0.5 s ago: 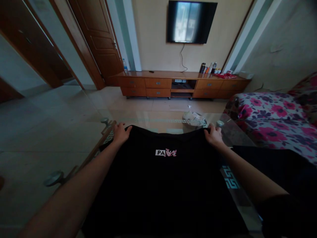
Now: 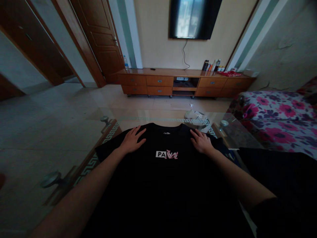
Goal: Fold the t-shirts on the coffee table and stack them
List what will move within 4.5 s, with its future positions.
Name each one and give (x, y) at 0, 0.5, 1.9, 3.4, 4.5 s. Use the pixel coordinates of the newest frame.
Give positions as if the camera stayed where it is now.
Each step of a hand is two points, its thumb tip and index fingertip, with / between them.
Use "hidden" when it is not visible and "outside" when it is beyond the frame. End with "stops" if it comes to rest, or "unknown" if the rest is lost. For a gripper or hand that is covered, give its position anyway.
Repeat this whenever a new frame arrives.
black t-shirt with white and pink logo: (166, 180) (165, 180) (163, 193) (165, 195) (162, 195)
left hand: (145, 139)/(145, 130) (138, 138)/(137, 135) (98, 162)/(95, 160) (127, 182)/(143, 162) (106, 186)/(112, 177)
right hand: (192, 139)/(191, 131) (192, 139)/(193, 135) (188, 173)/(191, 159) stops

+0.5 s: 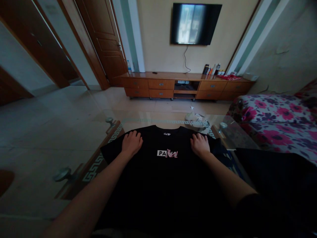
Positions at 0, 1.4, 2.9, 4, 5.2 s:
black t-shirt with white and pink logo: (166, 177) (164, 187) (166, 189) (163, 190) (164, 185)
left hand: (142, 137)/(140, 135) (106, 158)/(103, 156) (132, 177)/(146, 159) (113, 180)/(118, 172) (131, 173)/(124, 154)
right hand: (191, 139)/(193, 135) (187, 170)/(191, 157) stops

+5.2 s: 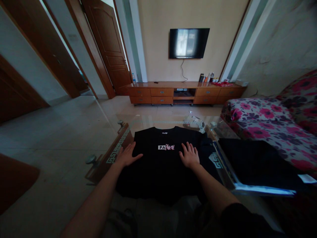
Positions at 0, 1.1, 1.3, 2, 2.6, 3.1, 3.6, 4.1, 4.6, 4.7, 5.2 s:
left hand: (141, 155)/(135, 143) (140, 148)/(139, 139) (147, 151)/(145, 142) unknown

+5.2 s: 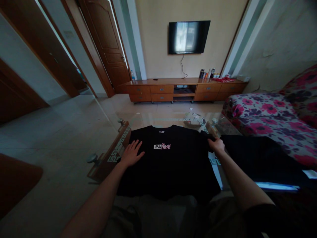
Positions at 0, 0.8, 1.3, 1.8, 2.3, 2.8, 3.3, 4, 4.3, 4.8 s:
left hand: (143, 152)/(142, 143) (146, 152)/(144, 143) (147, 153)/(146, 143) (147, 153)/(146, 143) (148, 153)/(146, 143) (148, 153)/(146, 143) (166, 153)/(166, 145) (190, 163)/(192, 152) (190, 163)/(189, 149) (190, 163)/(189, 149)
right hand: (209, 140)/(211, 140) (213, 140)/(214, 141) (191, 153)/(188, 146) (191, 150)/(188, 143) (196, 146)/(199, 141) (203, 146)/(206, 149) (199, 135)/(198, 133) (194, 128)/(191, 129) (195, 127)/(196, 126) (191, 132)/(194, 135)

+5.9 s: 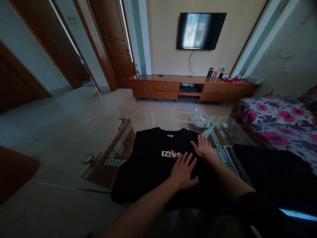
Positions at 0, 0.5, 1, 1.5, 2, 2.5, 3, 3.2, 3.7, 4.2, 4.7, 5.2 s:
right hand: (193, 142)/(200, 135) (195, 139)/(202, 135) (194, 143)/(202, 136) (213, 141)/(213, 136) (218, 166)/(215, 164) (222, 177)/(217, 176) (220, 174)/(213, 171) (220, 172)/(213, 170) (219, 174)/(214, 172) (220, 177)/(219, 178) (220, 176)/(212, 167) (219, 173)/(215, 170)

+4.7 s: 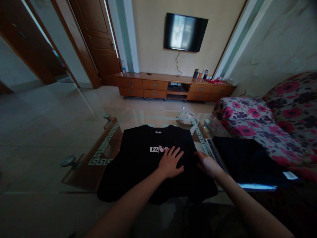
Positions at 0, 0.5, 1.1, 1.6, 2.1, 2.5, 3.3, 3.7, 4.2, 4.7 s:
right hand: (201, 163)/(194, 156) (200, 161)/(197, 159) (202, 162)/(198, 159) (201, 164)/(198, 160) (201, 164)/(198, 164) (201, 165)/(197, 166) (202, 166)/(198, 166) (207, 160)/(200, 157) (188, 157)/(192, 145) (195, 155)/(197, 144)

